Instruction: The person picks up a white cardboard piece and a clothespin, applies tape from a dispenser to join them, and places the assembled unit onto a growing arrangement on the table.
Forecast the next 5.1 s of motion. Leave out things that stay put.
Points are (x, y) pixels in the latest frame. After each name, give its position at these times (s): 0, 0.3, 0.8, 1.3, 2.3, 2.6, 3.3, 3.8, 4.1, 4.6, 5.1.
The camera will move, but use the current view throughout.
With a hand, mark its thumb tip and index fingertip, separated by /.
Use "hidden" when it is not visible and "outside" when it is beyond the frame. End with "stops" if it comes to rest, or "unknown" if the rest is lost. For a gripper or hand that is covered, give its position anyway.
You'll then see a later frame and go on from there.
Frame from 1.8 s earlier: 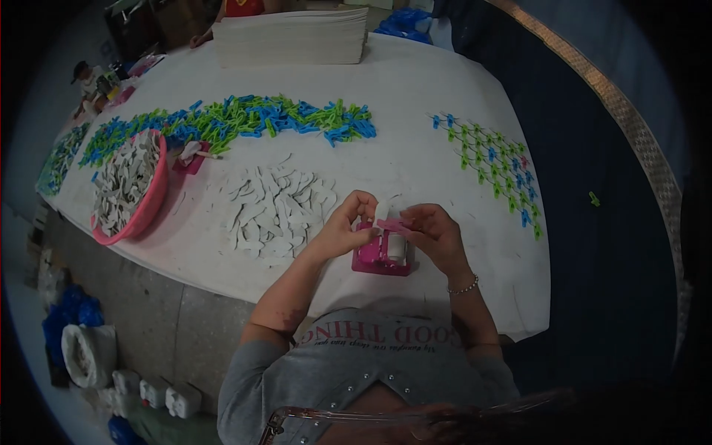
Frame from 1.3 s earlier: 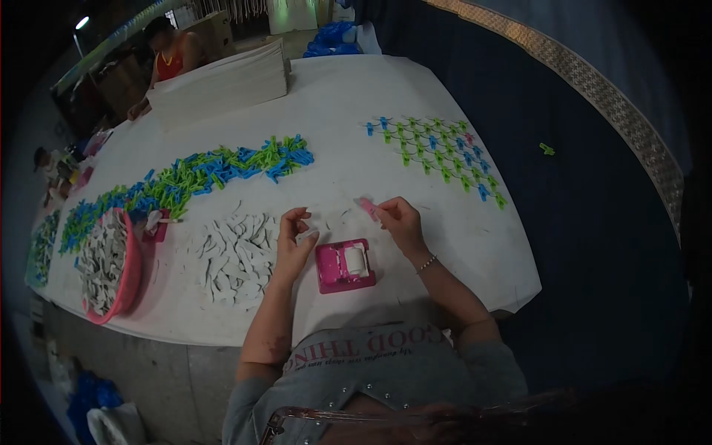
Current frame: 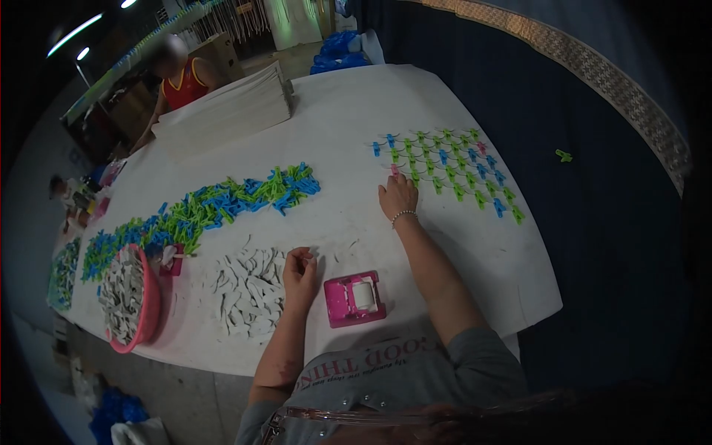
white cardboard piece: hidden hidden hidden hidden (312, 278) (347, 286) (357, 297) (371, 285) (363, 280) (353, 293) (376, 291)
left hand: (313, 260)/(308, 250) (312, 260)/(308, 252) (311, 262)/(305, 254) (242, 248)/(241, 242) (299, 264)/(304, 257) (334, 276)/(332, 270) (343, 296)/(340, 292) (360, 298)/(356, 294) (356, 298)/(351, 293) (346, 299)/(343, 284) (364, 302)/(364, 290)
right hand: (381, 188)/(391, 184) (382, 187)/(394, 183) (382, 187)/(393, 183) (389, 206)/(393, 193) (347, 280)/(345, 275) (359, 290)/(355, 282) (370, 293)/(368, 290) (373, 283)/(369, 271) (368, 291)/(363, 270) (368, 295)/(361, 282) (388, 288)/(378, 274)

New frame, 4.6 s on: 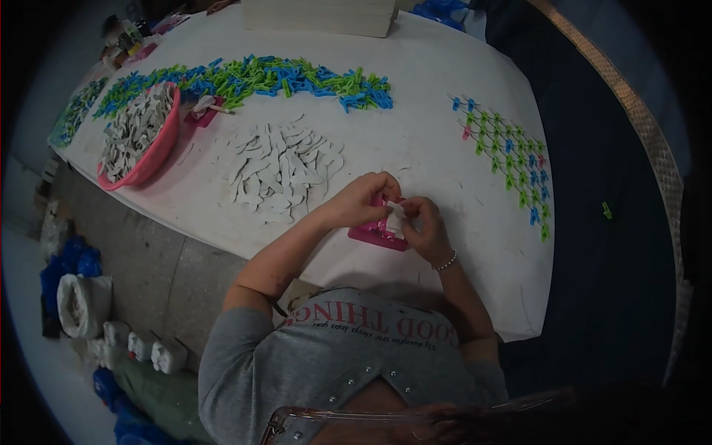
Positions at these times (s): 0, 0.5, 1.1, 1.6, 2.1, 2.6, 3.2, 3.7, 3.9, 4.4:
green clothespin: hidden hidden hidden (371, 103) (410, 162) (387, 184) (409, 173) (447, 155) (448, 154) (450, 113)
white cardboard piece: (395, 210) (417, 219) (351, 146) (339, 147) (368, 152) (373, 171) (400, 165) (444, 149) (448, 146) (450, 107)
left hand: (387, 212)/(394, 195) (399, 224)/(406, 213) (372, 176)/(368, 159) (372, 177)/(368, 157) (373, 184)/(375, 161) (379, 199)/(382, 173) (378, 188)/(380, 156) (369, 170)/(365, 153) stops
right hand: (405, 220)/(407, 203) (429, 222)/(428, 203) (379, 131)/(383, 127) (385, 118)/(388, 118) (429, 188)/(435, 176) (414, 206)/(422, 195) (427, 186)/(422, 186) (444, 168)/(450, 166) (435, 185)/(444, 173) (428, 131)/(436, 127)

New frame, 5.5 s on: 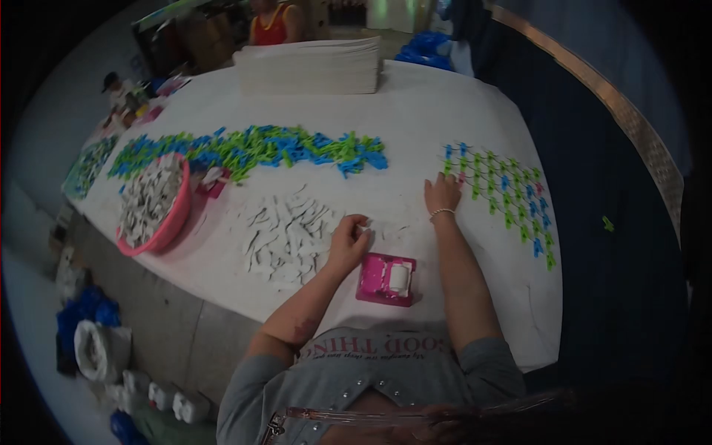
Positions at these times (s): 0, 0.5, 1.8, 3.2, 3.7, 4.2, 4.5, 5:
white cardboard piece: hidden hidden (394, 268) (406, 264) (395, 276) (416, 276) (395, 235) (355, 233)
left hand: (365, 233)/(363, 222) (325, 215)/(325, 210) (387, 256)/(388, 252) (396, 280)/(391, 274) (386, 277)/(390, 261) (401, 287)/(404, 272) (388, 263)/(387, 247) (357, 238)/(350, 225)
right hand: (429, 182)/(441, 178) (435, 261)/(435, 248) (406, 275)/(406, 269) (405, 276)/(410, 254) (407, 280)/(405, 265) (426, 278)/(422, 261) (414, 238)/(407, 221) (355, 162)/(362, 169)

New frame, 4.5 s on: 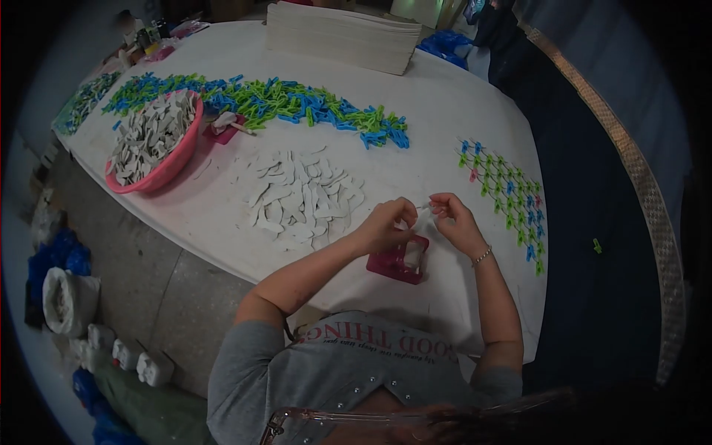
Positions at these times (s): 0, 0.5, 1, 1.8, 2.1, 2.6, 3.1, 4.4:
blue clothespin: hidden (377, 140) (397, 154) (418, 230) (410, 235) (408, 240) hidden hidden
white cardboard piece: (422, 211) (379, 203) (383, 203) (395, 216) (398, 222) (397, 232) hidden hidden
left hand: (411, 237)/(413, 222) (380, 208)/(376, 194) (382, 209)/(378, 195) (388, 235)/(391, 210) (389, 239)/(393, 215) (388, 241)/(394, 219) (378, 205)/(375, 194) (379, 203)/(377, 197)
right hand: (438, 218)/(433, 200) (381, 135)/(387, 143) (408, 150)/(407, 150) (429, 241)/(433, 227) (422, 248)/(425, 233) (423, 236)/(422, 235) unknown

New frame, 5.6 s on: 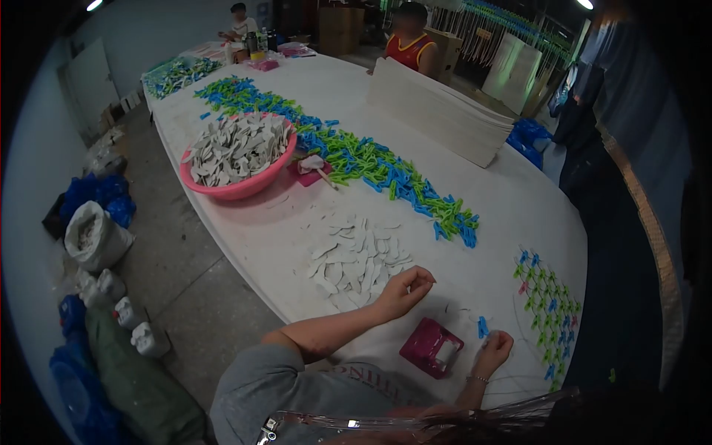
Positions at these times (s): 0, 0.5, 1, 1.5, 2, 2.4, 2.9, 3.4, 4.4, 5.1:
blue clothespin: (483, 327) (483, 316) (485, 315) (502, 342) (516, 357) (527, 378) (518, 406) (519, 406) (560, 430) (563, 418)
white cardboard piece: (482, 319) (481, 320) (481, 319) (480, 320) (484, 321) (500, 348) (508, 390) (508, 390) (545, 407) (551, 402)
left hand: (429, 286)/(430, 281) (150, 200)/(158, 239) (232, 194)/(240, 219) (407, 316)/(413, 311) (404, 322)/(406, 319) (401, 327)/(405, 322) (408, 355)/(418, 348) (402, 384)/(409, 380) (405, 377)/(413, 376) (397, 378)/(403, 377)
right hand: (496, 331)/(496, 334) (497, 333)/(497, 334) (498, 333)/(498, 334) (495, 333)/(495, 333) (485, 331)/(493, 330) (500, 356)/(504, 359) (505, 399)/(511, 400) (490, 411)/(502, 409) (526, 416)/(533, 415) (537, 412)/(542, 411)

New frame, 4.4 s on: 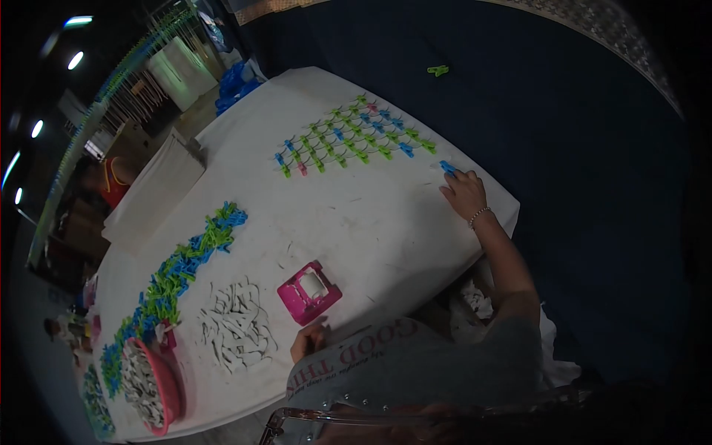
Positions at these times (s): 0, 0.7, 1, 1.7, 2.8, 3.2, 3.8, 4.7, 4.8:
blue clothespin: (448, 168) (442, 158) (434, 168) (387, 182) stops
white cardboard piece: hidden hidden hidden hidden (236, 300) (241, 271) (265, 271) (292, 287) (294, 288)
left hand: (320, 333)/(321, 325) (320, 339)/(318, 336) (293, 352)/(271, 339) (246, 334)/(234, 327) (217, 301)/(234, 290) (235, 270)/(241, 259) (253, 269)/(253, 266) (280, 290)/(277, 288) (283, 293)/(279, 290)
right hand: (444, 189)/(448, 179) (445, 174)/(449, 166) (453, 166)/(460, 163) (320, 249)/(323, 246) (320, 240)/(325, 241) (325, 237)/(328, 238) (301, 248)/(297, 243) (303, 282)/(299, 279) (306, 281)/(302, 278)

